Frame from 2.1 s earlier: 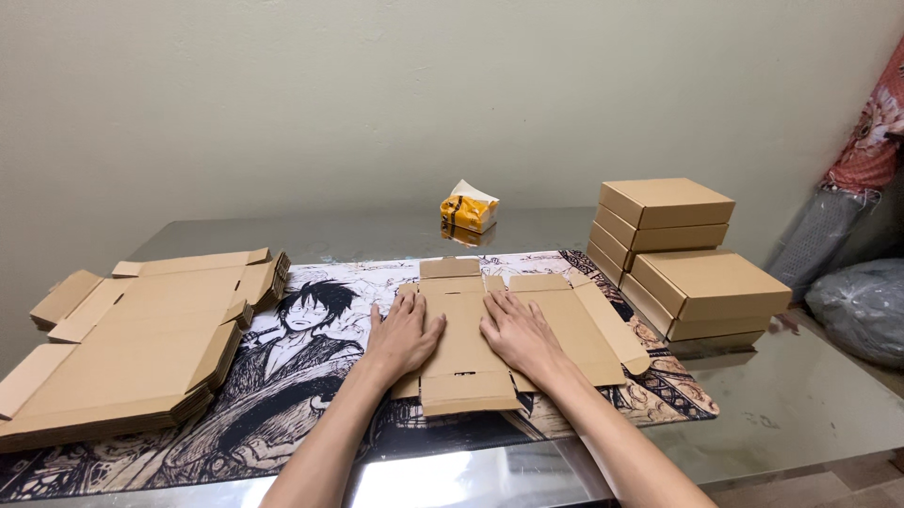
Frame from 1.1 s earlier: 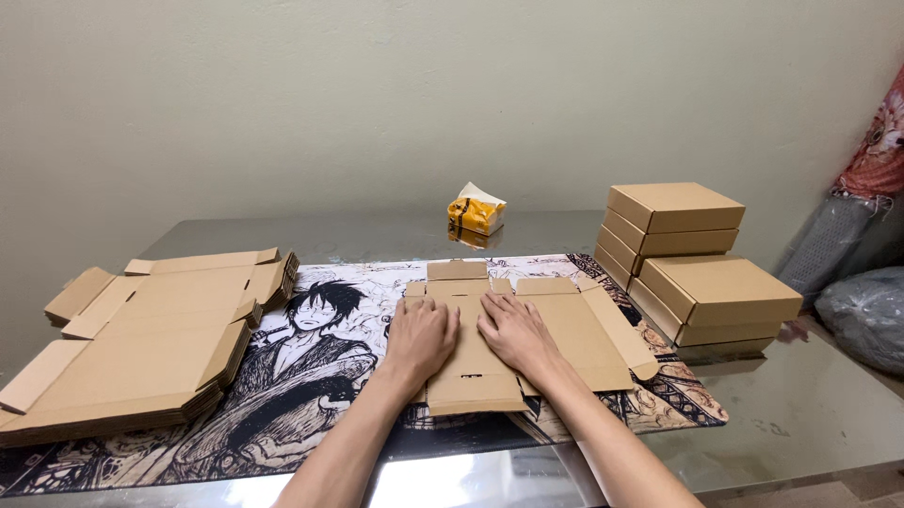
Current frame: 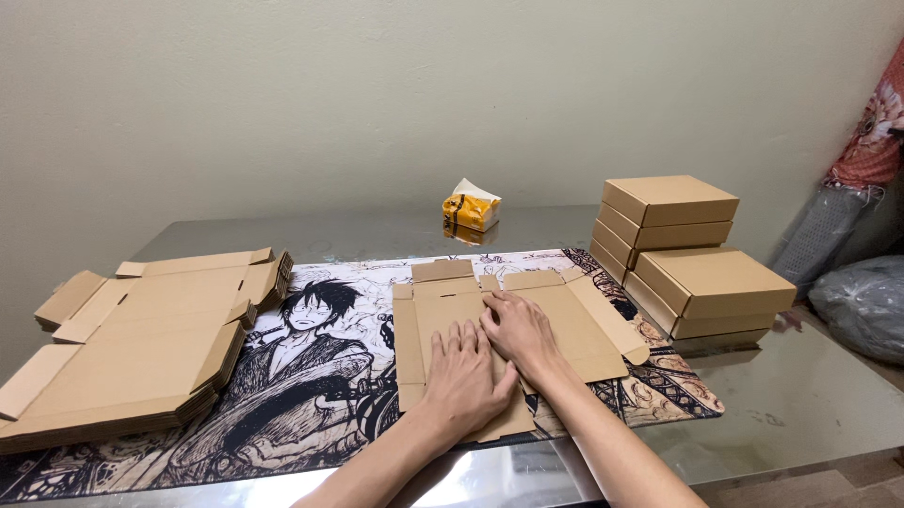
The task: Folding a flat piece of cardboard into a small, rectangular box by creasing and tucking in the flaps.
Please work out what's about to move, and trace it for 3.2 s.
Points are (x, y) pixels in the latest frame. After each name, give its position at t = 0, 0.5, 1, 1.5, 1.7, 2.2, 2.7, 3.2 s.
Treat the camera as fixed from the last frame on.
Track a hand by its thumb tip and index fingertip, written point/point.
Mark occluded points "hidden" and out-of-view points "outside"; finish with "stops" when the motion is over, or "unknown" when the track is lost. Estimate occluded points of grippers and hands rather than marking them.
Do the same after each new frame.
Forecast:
left hand: (514, 371)/(480, 330) (536, 387)/(490, 332) (524, 370)/(505, 332) (513, 358)/(502, 328) (510, 359)/(503, 330) (517, 367)/(507, 360) (440, 322)/(440, 317) (434, 314)/(438, 309)
right hand: (485, 317)/(483, 303) (487, 316)/(482, 300) (506, 311)/(497, 301) (539, 308)/(542, 294) (547, 307)/(558, 292) (551, 302)/(562, 286) (547, 286)/(533, 286) (552, 306)/(499, 331)

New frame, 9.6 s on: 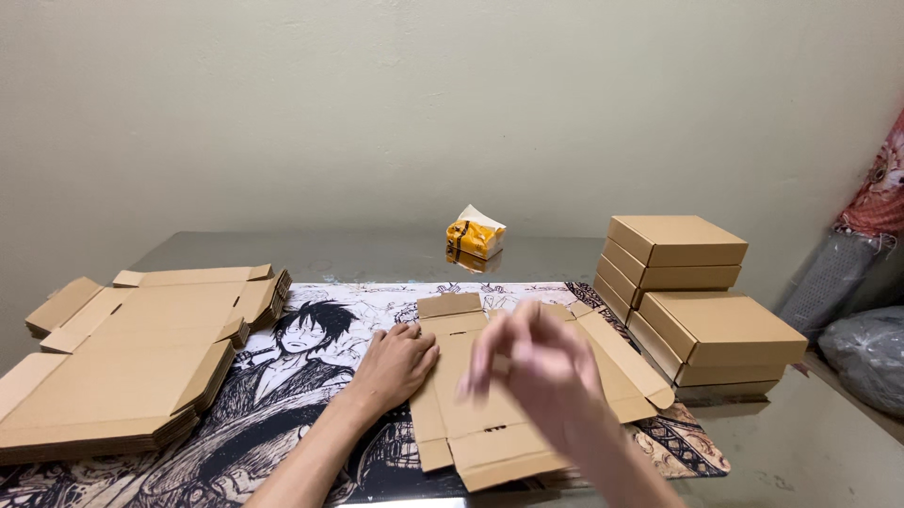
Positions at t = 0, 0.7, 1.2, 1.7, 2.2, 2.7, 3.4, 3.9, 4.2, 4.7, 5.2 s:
flat brown cardboard box blank: (527, 371) (531, 411) (487, 369) (481, 353) (483, 355) (482, 361) (482, 364) (484, 362) (485, 353) (477, 363) (496, 351)
left hand: (437, 355)/(428, 364) (458, 366)/(455, 368) (414, 345)/(408, 328) (440, 352)/(441, 347) (453, 370)/(441, 343) (448, 379)/(436, 347) (428, 457)/(419, 395) (446, 468)/(427, 400) (425, 445)/(440, 410) (397, 426)/(417, 399) (391, 400)/(405, 380)
right hand: (516, 357)/(522, 364) (465, 347)/(470, 329) (483, 355)/(495, 334) (524, 360)/(531, 344) (528, 358)/(530, 338) (549, 391)/(549, 358) (565, 426)/(563, 384) (584, 407)/(572, 390) (598, 390)/(579, 374) (581, 422)/(564, 414) (664, 381)/(657, 352)

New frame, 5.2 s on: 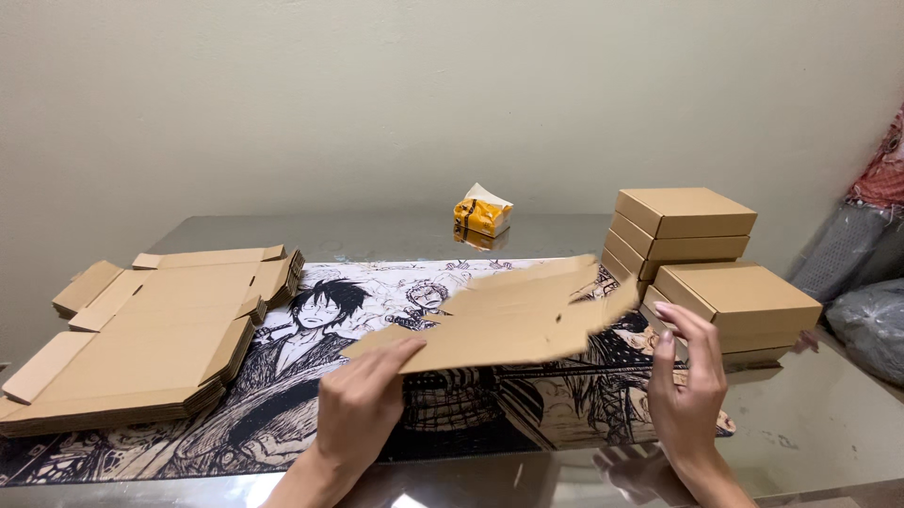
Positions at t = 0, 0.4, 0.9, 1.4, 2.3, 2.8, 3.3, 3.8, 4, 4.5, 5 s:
flat brown cardboard box blank: (506, 319) (461, 232) (478, 318) (479, 336) (482, 327) (495, 326) (495, 326) (503, 325) stops
left hand: (405, 367)/(419, 348) (366, 337)/(350, 308) (389, 346)/(388, 341) (418, 377)/(411, 350) (452, 406)/(443, 389) (458, 423)/(460, 377) (458, 422)/(460, 377) (462, 428)/(468, 378) (461, 422)/(468, 392) stops
right hand: (670, 343)/(663, 316) (662, 338)/(675, 302) (607, 354)/(600, 334) (593, 371)/(592, 351) (600, 368)/(601, 363) (594, 372)/(589, 360) (590, 372)/(588, 366) (586, 371)/(594, 364) (589, 370)/(595, 370) (577, 375)/(580, 360) (564, 382)/(565, 359)

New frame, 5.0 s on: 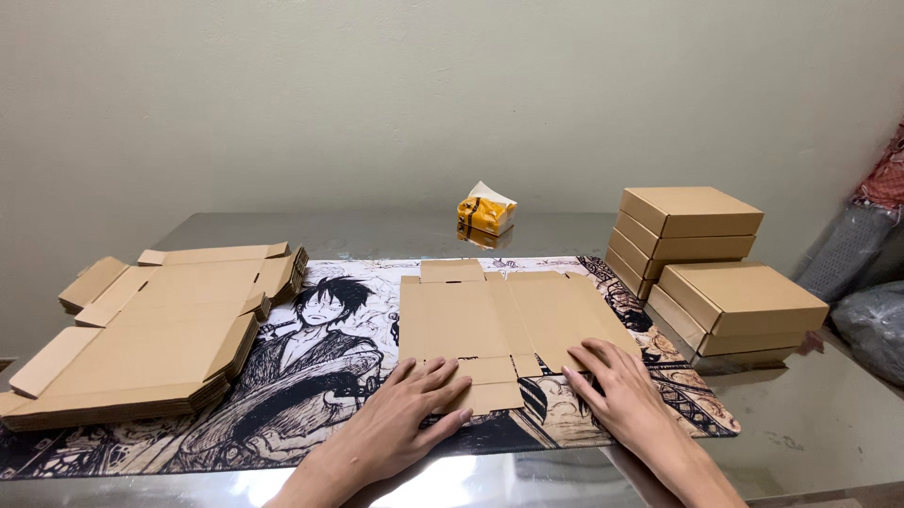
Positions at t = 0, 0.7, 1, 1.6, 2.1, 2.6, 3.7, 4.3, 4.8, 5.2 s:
flat brown cardboard box blank: (513, 323) (517, 325) (521, 325) (521, 324) (523, 324) (519, 322) (468, 331) (484, 330) stops
left hand: (467, 423)/(472, 394) (471, 434)/(478, 396) (473, 429)/(484, 395) (473, 430)/(483, 396) (474, 432)/(485, 394) (480, 433)/(482, 403) (499, 453)/(498, 417) (490, 431)/(485, 421) (490, 435)/(488, 419) (488, 441)/(495, 400)
right hand: (569, 381)/(570, 357) (544, 400)/(538, 367) (536, 394)/(531, 369) (525, 404)/(515, 373) (523, 404)/(506, 376) (524, 403)/(515, 392) (563, 382)/(552, 353) (589, 369)/(572, 346) (585, 377)/(575, 352) (573, 387)/(577, 350)

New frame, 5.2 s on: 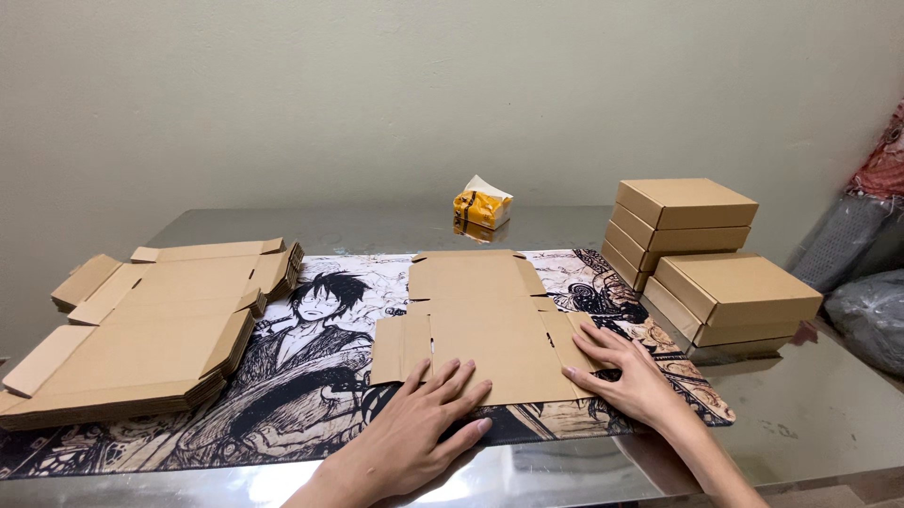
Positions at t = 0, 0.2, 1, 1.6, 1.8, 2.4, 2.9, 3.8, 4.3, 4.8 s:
flat brown cardboard box blank: (483, 323) (483, 323) (497, 315) (502, 313) (503, 312) (504, 312) (503, 313) (488, 317) (479, 317) (474, 320)
left hand: (486, 434)/(493, 393) (486, 438)/(495, 388) (473, 415)/(475, 388) (481, 424)/(479, 371) (471, 414)/(474, 381) (452, 410)/(455, 410) (460, 407)/(463, 403) (496, 445)/(511, 411) (497, 439)/(491, 403) (493, 432)/(496, 407)
right hand: (570, 380)/(574, 344) (573, 389)/(572, 344) (590, 373)/(591, 347) (580, 376)/(581, 377) (574, 379)/(580, 376) (574, 379)/(575, 368) (572, 380)/(575, 371) (550, 379)/(550, 364) (557, 384)/(548, 358) (546, 382)/(539, 369)

